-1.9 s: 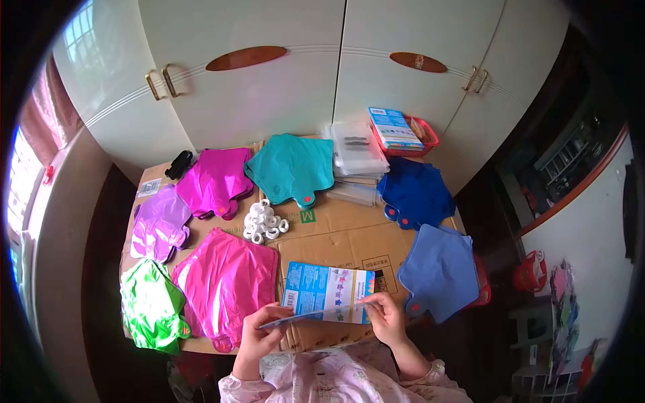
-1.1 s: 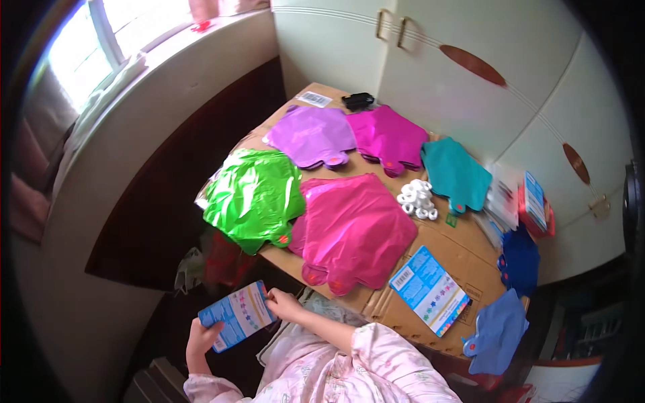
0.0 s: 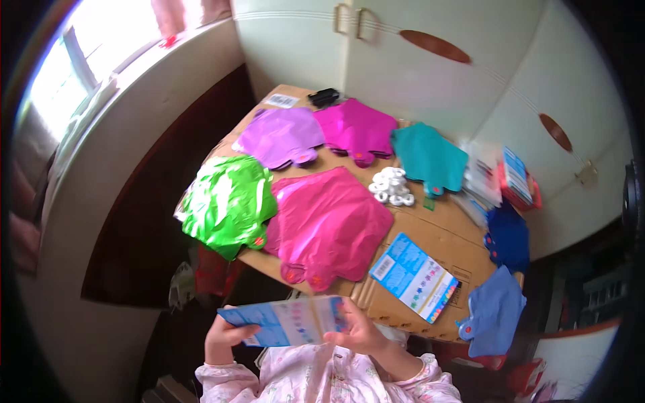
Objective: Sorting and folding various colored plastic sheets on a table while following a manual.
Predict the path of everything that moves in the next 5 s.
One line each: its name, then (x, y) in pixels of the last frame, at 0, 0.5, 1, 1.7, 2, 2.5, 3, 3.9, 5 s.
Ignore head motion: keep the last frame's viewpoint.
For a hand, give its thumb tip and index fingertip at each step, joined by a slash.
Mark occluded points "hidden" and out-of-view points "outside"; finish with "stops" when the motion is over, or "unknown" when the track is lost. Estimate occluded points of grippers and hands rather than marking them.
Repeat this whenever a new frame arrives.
blue printed packaging card: (286, 321) (383, 313) (406, 299) (411, 310) (411, 325) (424, 326) (429, 332) (453, 238) (465, 205)
left hand: (256, 331)/(258, 316) (354, 310)/(356, 305) (388, 293)/(366, 249) (384, 313)/(395, 301) (388, 332)/(408, 315) (398, 332)/(380, 323) (408, 335)/(386, 324) (413, 244)/(425, 236) (448, 198)/(446, 197)
right hand: (324, 335)/(324, 298) (397, 322)/(399, 312) (414, 315)/(416, 305) (415, 315)/(420, 297) (407, 340)/(430, 313) (429, 332)/(436, 326) (427, 337)/(435, 328) (449, 274)/(451, 268) (467, 217)/(467, 214)

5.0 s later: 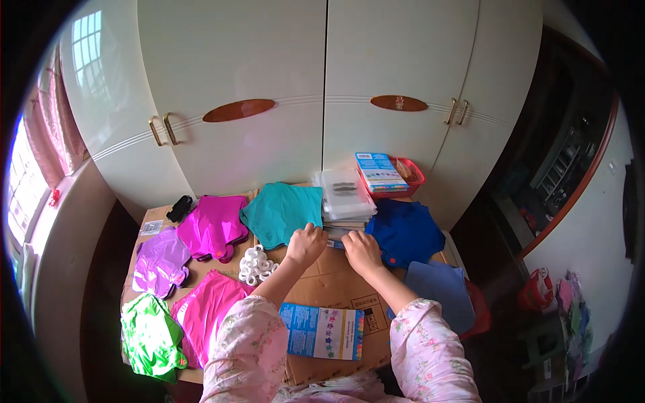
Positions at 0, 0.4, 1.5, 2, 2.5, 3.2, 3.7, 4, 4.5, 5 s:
blue printed packaging card: (321, 331) (321, 331) (318, 330) (318, 329) (318, 330) (320, 338) (318, 338) (258, 382) outside outside
left hand: (320, 241)/(318, 241) (308, 277)/(306, 263) (285, 344)/(276, 326) (282, 344)/(275, 333) (281, 343)/(275, 329) (276, 348)/(273, 328) (290, 348)/(291, 341) (240, 393)/(239, 389) outside outside
right hand: (348, 244)/(346, 242) (352, 270)/(352, 257) (355, 344)/(363, 328) (356, 340)/(363, 323) (358, 340)/(363, 326) (360, 335)/(358, 326) (354, 338)/(349, 330) (301, 370)/(298, 355) outside outside/(238, 398)

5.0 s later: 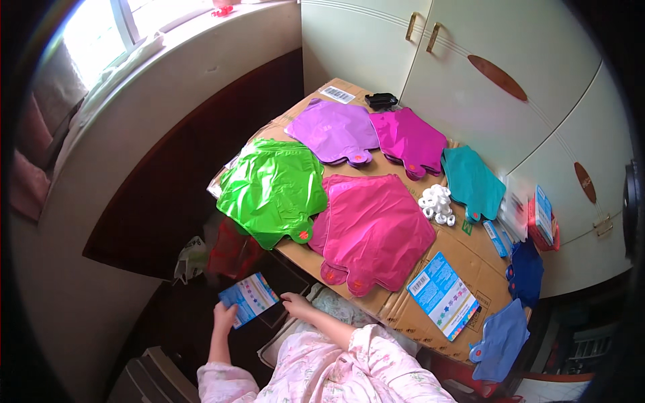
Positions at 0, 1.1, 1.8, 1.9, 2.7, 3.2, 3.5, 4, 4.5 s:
blue printed packaging card: (249, 299) (245, 308) (236, 306) (246, 308) (427, 316) stops
left hand: (235, 306)/(235, 302) (230, 317)/(232, 311) (220, 317)/(220, 308) (228, 319)/(226, 305) (400, 312)/(413, 308) stops
right hand: (282, 300)/(281, 292) (273, 293)/(274, 286) (268, 292)/(264, 288) (278, 304)/(272, 292) (444, 337)/(473, 325) (444, 340)/(471, 328) (443, 340)/(470, 327) stops

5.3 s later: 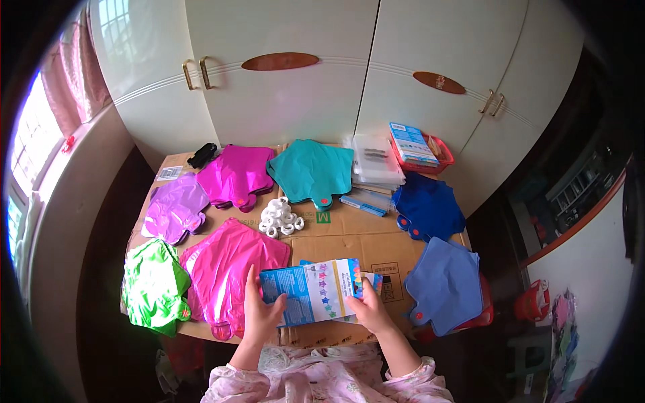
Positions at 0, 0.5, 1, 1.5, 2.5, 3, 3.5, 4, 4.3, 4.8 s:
blue printed packaging card: (311, 292) (324, 305) (327, 304) (339, 316) (326, 349) (346, 294) (357, 245) (352, 237) (360, 228) (368, 209)
blue printed packaging card: (327, 298) (313, 293) stops
left hand: (280, 295)/(255, 267) (288, 308)/(290, 302) (314, 309)/(276, 275) (314, 322)/(317, 307) (333, 343)/(324, 337) (300, 301)/(297, 302) (329, 263)/(339, 253) (327, 254)/(337, 243) (336, 242)/(347, 231) (347, 207)/(350, 201)
right hand: (346, 295)/(346, 276) (350, 308)/(346, 301) (353, 316)/(351, 303) (355, 315)/(351, 303) (326, 357)/(338, 346) (369, 320)/(364, 311) (365, 276)/(365, 271) (373, 214)/(375, 203) (376, 203)/(377, 204) (373, 206)/(374, 206)

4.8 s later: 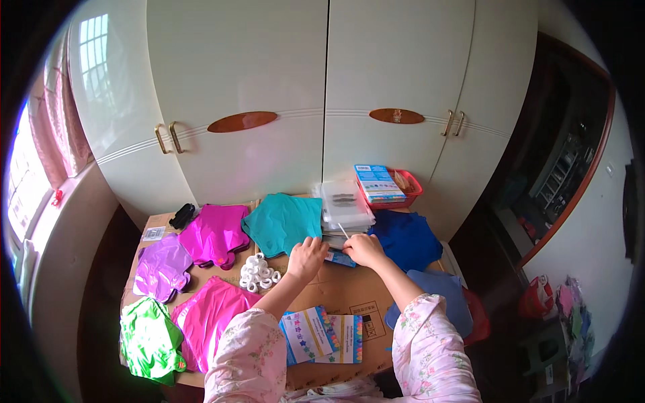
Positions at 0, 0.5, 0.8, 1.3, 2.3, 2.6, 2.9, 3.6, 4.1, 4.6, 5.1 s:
blue printed packaging card: (305, 335) (305, 335) (305, 335) (291, 338) (303, 349) (314, 353) (308, 345) (308, 363) (316, 308) (321, 295) (334, 271)
left hand: (321, 255)/(322, 249) (302, 314)/(303, 300) (269, 349)/(265, 335) (258, 339)/(244, 316) (288, 351)/(253, 326) (301, 365)/(286, 339) (301, 365)/(298, 355) (294, 378)/(293, 368) (291, 308)/(297, 298) (301, 309)/(310, 297) (317, 265)/(320, 260)
right hand: (346, 250)/(347, 249) (345, 245)/(349, 244) (346, 241)/(347, 240) (327, 328)/(324, 308) (336, 348)/(334, 343) (341, 343)/(336, 336) (332, 340)/(361, 310) (318, 386)/(318, 380) (344, 321)/(334, 317) (351, 276)/(351, 265) (354, 259)/(356, 253)

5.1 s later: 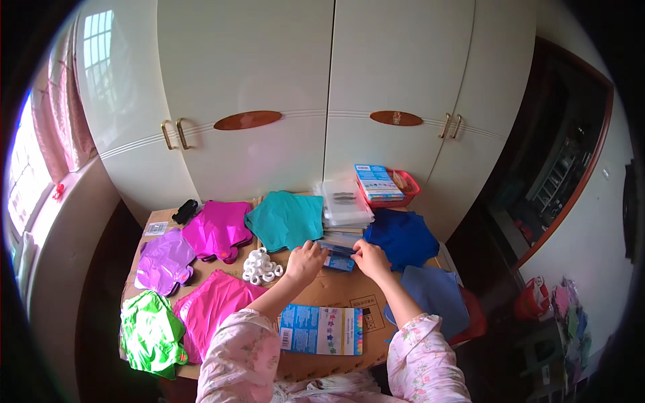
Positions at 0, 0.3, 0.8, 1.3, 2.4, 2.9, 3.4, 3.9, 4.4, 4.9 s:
blue printed packaging card: (321, 330) (321, 330) (321, 330) (321, 330) (321, 330) (322, 329) (323, 330) (322, 333) (291, 350) outside
left hand: (318, 260)/(322, 255) (321, 252)/(324, 247) (320, 258)/(322, 256) (318, 255)/(318, 254) (287, 319)/(279, 296) (289, 329)/(282, 307) (287, 333)/(284, 314) (289, 337)/(291, 324) (270, 363)/(272, 355) outside
right hand: (354, 255)/(356, 249) (359, 255)/(361, 251) (358, 262)/(360, 256) (357, 256)/(361, 255) (361, 335)/(367, 313) (356, 340)/(363, 319) (364, 332)/(369, 312) (362, 331)/(371, 309) (337, 345)/(334, 342) outside/(218, 402)

